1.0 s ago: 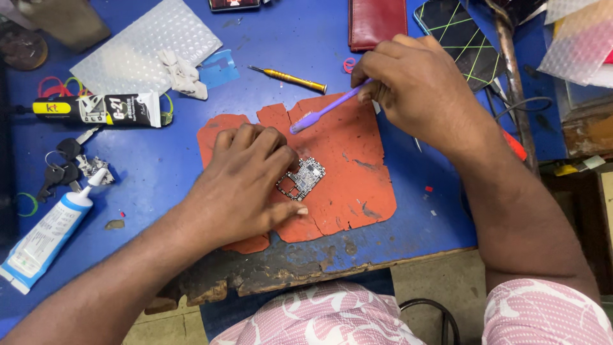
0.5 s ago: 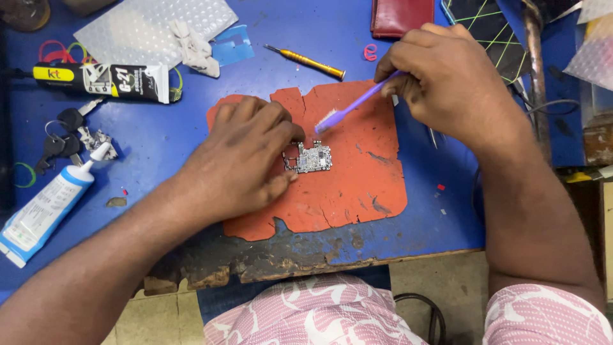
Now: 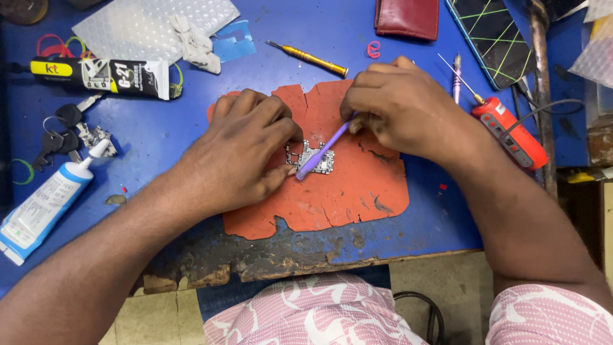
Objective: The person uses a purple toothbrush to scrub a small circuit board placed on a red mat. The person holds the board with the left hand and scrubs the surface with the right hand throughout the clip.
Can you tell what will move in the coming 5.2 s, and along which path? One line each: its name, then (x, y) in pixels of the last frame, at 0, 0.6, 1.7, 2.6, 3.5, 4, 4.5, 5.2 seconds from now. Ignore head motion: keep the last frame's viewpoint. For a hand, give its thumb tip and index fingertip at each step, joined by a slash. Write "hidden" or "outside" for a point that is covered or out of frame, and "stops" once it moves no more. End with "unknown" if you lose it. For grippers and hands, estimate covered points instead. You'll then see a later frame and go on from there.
purple toothbrush: (329, 145) (339, 131) (337, 134) (338, 133) (324, 151) (340, 124) (332, 148) (337, 149)
left hand: (282, 174)/(293, 138) (296, 192)/(288, 148) (285, 181)/(306, 144) (279, 176)/(305, 145) (277, 175)/(305, 145) (287, 182)/(305, 142) (285, 179)/(304, 144) (284, 178)/(304, 144)
right hand: (368, 118)/(357, 112) (374, 107)/(368, 102) (366, 116)/(364, 108) (366, 116)/(367, 108) (359, 127)/(358, 129) (372, 105)/(369, 104) (364, 127)/(361, 122) (371, 130)/(365, 124)

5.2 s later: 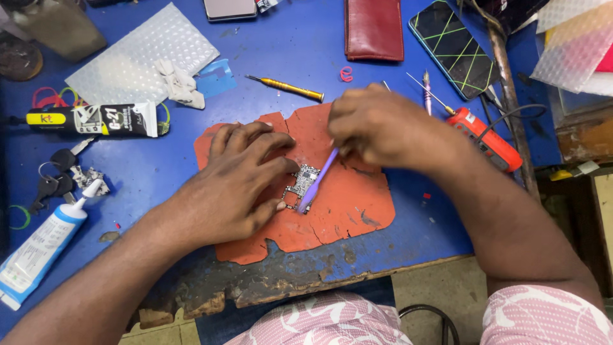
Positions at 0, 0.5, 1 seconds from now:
purple toothbrush: (324, 172) (336, 150) (325, 178)
right hand: (354, 151)/(348, 146) (358, 135)/(352, 128) (355, 152)/(348, 148)

